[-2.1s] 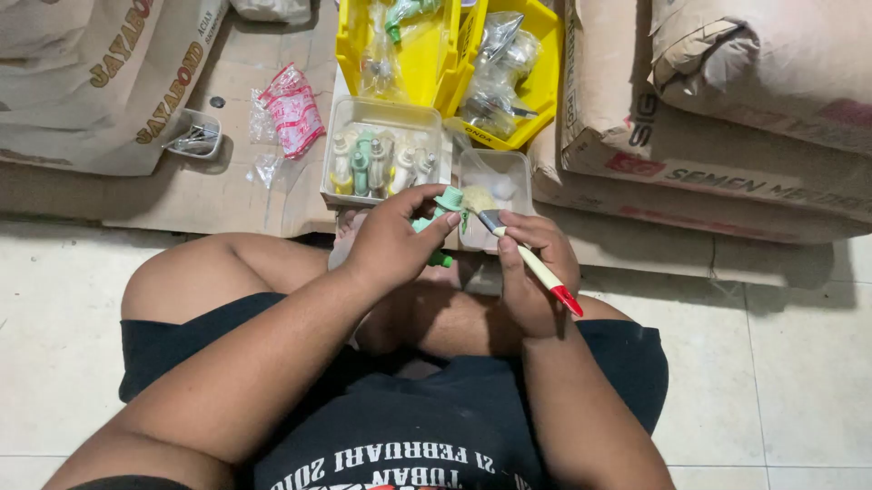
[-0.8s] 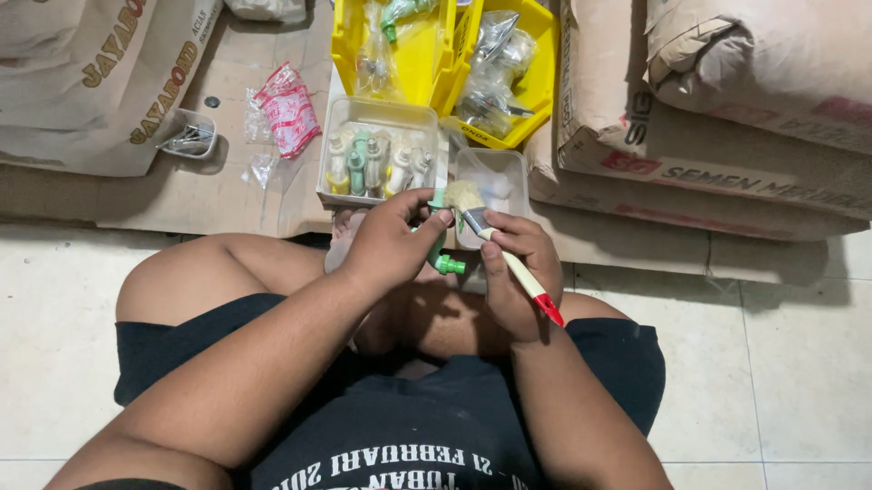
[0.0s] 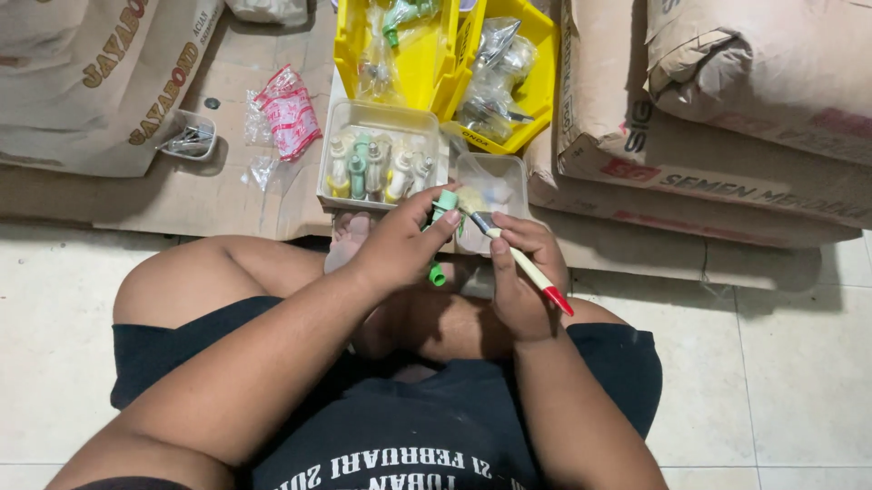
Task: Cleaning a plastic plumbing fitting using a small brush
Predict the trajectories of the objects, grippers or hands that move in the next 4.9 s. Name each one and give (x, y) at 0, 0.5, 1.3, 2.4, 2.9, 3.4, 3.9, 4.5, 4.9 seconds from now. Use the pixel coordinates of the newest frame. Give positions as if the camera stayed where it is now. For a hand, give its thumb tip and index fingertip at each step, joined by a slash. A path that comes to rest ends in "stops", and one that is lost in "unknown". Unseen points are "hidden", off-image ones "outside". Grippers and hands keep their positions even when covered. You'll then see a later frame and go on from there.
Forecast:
mint green plastic faucet fitting: (439, 220) (431, 224) (429, 232) (446, 217) (434, 218) (439, 214) (421, 218) (375, 200) (375, 197)
small paintbrush with cream and red handle: (514, 252) (508, 263) (505, 248) (518, 252) (509, 256) (511, 253) (503, 256) (461, 231) (459, 227)
left hand: (454, 211)/(458, 187) (452, 220)/(445, 191) (445, 226)/(434, 163) (439, 216)/(448, 182) (447, 208)/(446, 180) (449, 212)/(444, 177) (447, 220)/(441, 199) (396, 188)/(395, 183) (398, 189)/(394, 182)
right hand: (497, 239)/(502, 240) (491, 251)/(500, 253) (492, 238)/(497, 239) (503, 239)/(511, 242) (492, 244)/(500, 246) (495, 239)/(501, 241) (484, 242)/(493, 243) (356, 284)/(351, 270) (366, 294)/(388, 285)

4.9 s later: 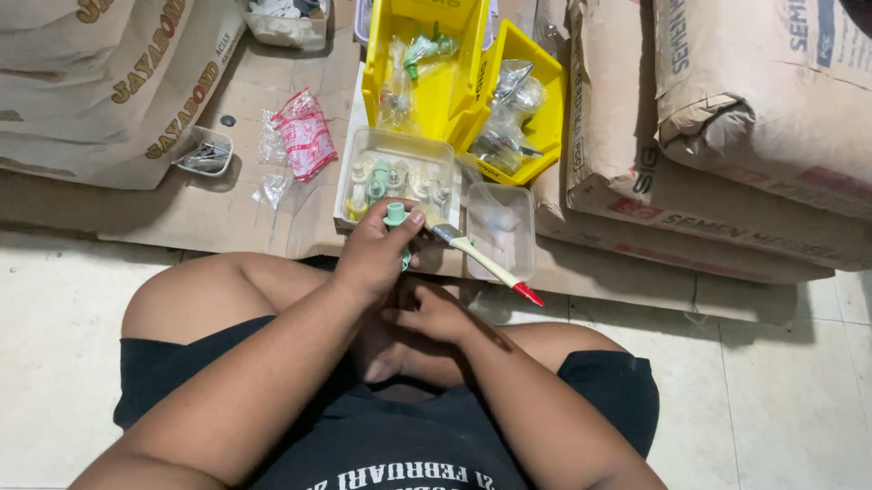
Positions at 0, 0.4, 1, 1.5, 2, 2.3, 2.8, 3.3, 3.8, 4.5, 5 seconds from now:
mint green plastic faucet fitting: (396, 222) (426, 232) (443, 234) (445, 257) (444, 260) (447, 249) (449, 259) (450, 256) (457, 260) (458, 258) (460, 252)
small paintbrush with cream and red handle: (477, 255) (498, 273) (511, 287) (514, 280) (530, 300) (527, 293) (520, 302) (532, 293) (527, 298) (527, 292) (535, 288)
left hand: (420, 216)/(415, 208) (449, 227)/(446, 217) (444, 240)/(455, 220) (450, 241)/(447, 227) (438, 227)/(453, 215) (457, 240)/(441, 228) (446, 229)/(456, 221) (440, 224)/(456, 220) (457, 245)/(457, 232) (453, 230)/(468, 223) (453, 224)/(475, 215)
right hand: (379, 315)/(398, 306) (481, 259)/(480, 247) (493, 269)/(495, 268) (495, 260)/(500, 264) (514, 279)/(515, 282) (511, 272)/(513, 274) (501, 282)/(506, 286) (515, 268)/(517, 273) (510, 276)/(513, 283) (512, 273)/(518, 278) (518, 265)/(524, 270)

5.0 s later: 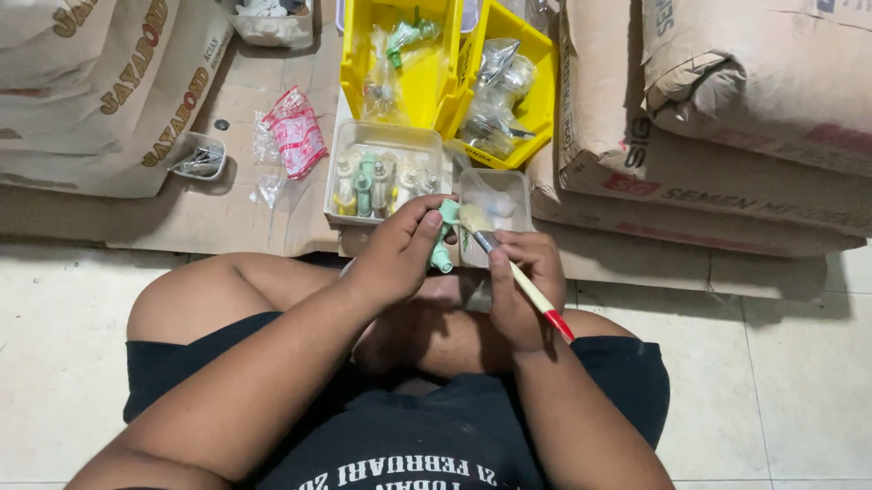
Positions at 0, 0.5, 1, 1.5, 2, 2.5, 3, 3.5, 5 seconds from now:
mint green plastic faucet fitting: (443, 240) (437, 236) (430, 235) (432, 230) (428, 230) (416, 216) (409, 240) (411, 239) (431, 227)
small paintbrush with cream and red handle: (515, 272) (519, 293) (504, 283) (512, 285) (510, 279) (474, 304) (483, 303) (484, 294) (528, 270)
left hand: (433, 211)/(457, 201) (427, 209)/(448, 202) (414, 205)/(428, 215) (422, 203)/(427, 202) (424, 205)/(423, 196) (421, 201)/(418, 176) (396, 198)/(421, 196) (393, 199)/(435, 215) (436, 208)/(444, 200)
right hand: (497, 250)/(504, 254) (497, 271)/(501, 278) (476, 265)/(486, 268) (484, 267)/(497, 270) (486, 263)/(493, 265) (449, 289)/(455, 289) (458, 290)/(470, 293) (460, 283)/(469, 284) (507, 250)/(520, 261)

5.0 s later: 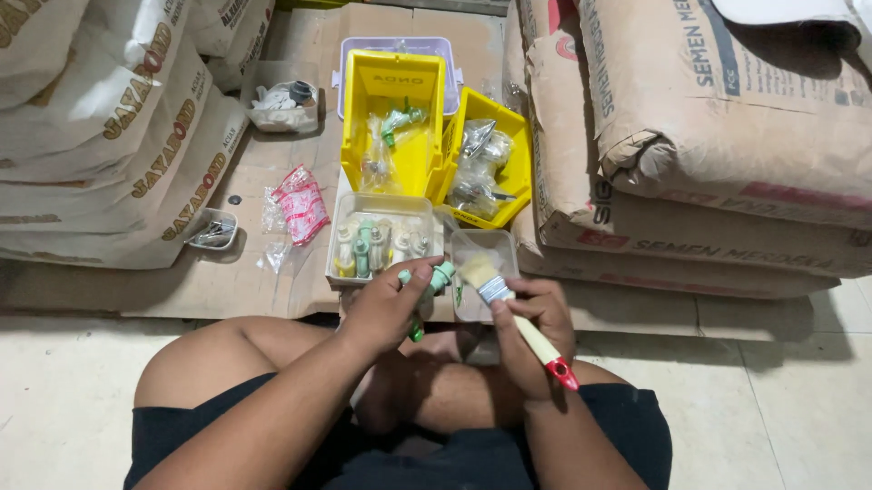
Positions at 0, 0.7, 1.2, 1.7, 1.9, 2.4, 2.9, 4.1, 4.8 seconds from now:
mint green plastic faucet fitting: (428, 284) (420, 277) (419, 286) (418, 290) (418, 274) (437, 281) (439, 263) (449, 265) (450, 272)
small paintbrush with cream and red handle: (518, 320) (512, 318) (495, 327) (501, 327) (499, 327) (514, 329) (529, 336) (491, 350) (553, 328)
left hand: (431, 267)/(439, 259) (431, 275)/(436, 254) (435, 283)/(438, 257) (432, 295)/(434, 266) (434, 270)/(436, 238) (453, 282)/(449, 245) (449, 268)/(443, 237) (442, 266)/(458, 244) (460, 289)/(460, 251)
right hand: (497, 303)/(510, 312) (486, 306)/(487, 313) (478, 321)/(474, 325) (475, 314)/(478, 325) (473, 313)/(477, 325) (490, 303)/(494, 319) (500, 314)/(503, 328) (459, 338)/(468, 348) (542, 312)/(534, 302)

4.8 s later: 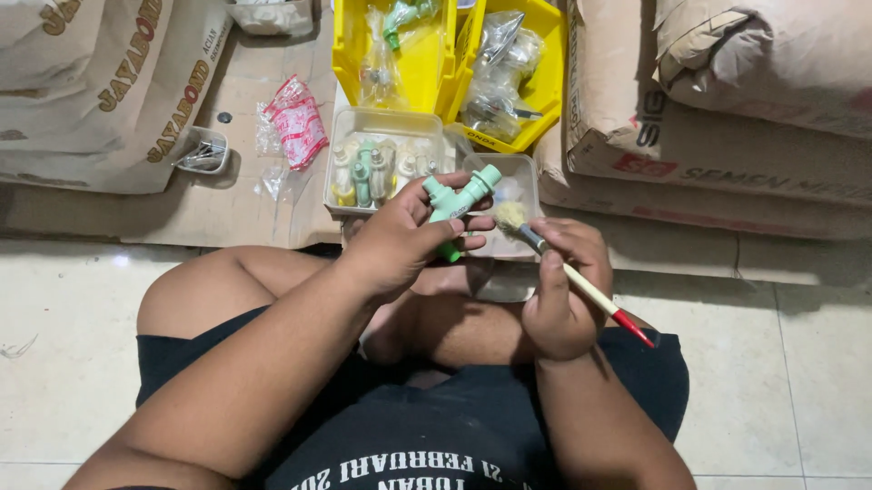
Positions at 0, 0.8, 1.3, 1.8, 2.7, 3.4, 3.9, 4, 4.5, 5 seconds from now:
mint green plastic faucet fitting: (454, 204) (450, 203) (444, 204) (433, 217) (430, 202) (424, 210) (422, 217) (422, 218) (420, 208) (417, 208)
small paintbrush with cream and red handle: (568, 272) (524, 282) (531, 256) (532, 292) (536, 278) (523, 276) (516, 268) (527, 278) (507, 271) (522, 270)
left hand: (463, 224)/(466, 179) (446, 215)/(458, 184) (446, 216)/(451, 180) (438, 228)/(438, 208) (433, 214)/(430, 201) (429, 222)/(426, 209) (427, 230)/(425, 218) (425, 229)/(423, 219) (425, 218)/(422, 206) (424, 216)/(419, 204)
right hand: (557, 254)/(549, 241) (490, 263)/(494, 251) (501, 236)/(503, 226) (505, 266)/(511, 257) (507, 257)/(513, 246) (493, 256)/(499, 248) (486, 247)/(488, 237) (497, 253)/(502, 245) (479, 251)/(483, 242) (491, 246)/(497, 238)

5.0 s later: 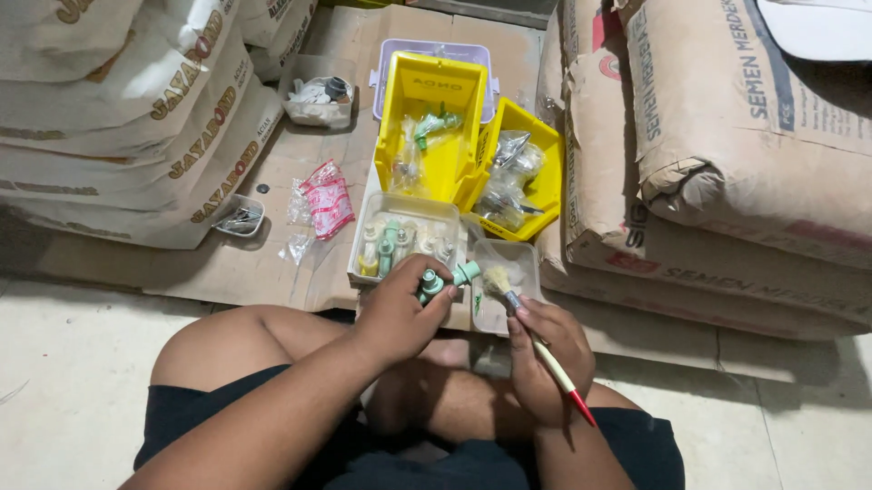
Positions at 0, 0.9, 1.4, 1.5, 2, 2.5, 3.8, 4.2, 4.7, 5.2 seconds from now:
left hand: (449, 290)/(446, 279) (460, 288)/(458, 279) (464, 296)/(460, 282) (461, 294)/(457, 280) (464, 288)/(461, 275) (467, 288)/(463, 271) (463, 271)/(469, 270) (468, 268)/(486, 277) (470, 270)/(488, 268) (461, 262)/(477, 247)
right hand: (511, 321)/(517, 314) (513, 320)/(519, 312) (505, 320)/(511, 314) (509, 315)/(515, 310) (514, 316)/(519, 311) (512, 311)/(518, 306) (513, 320)/(534, 299) (493, 348)/(510, 325) (507, 336)/(523, 328) (529, 326)/(539, 327)

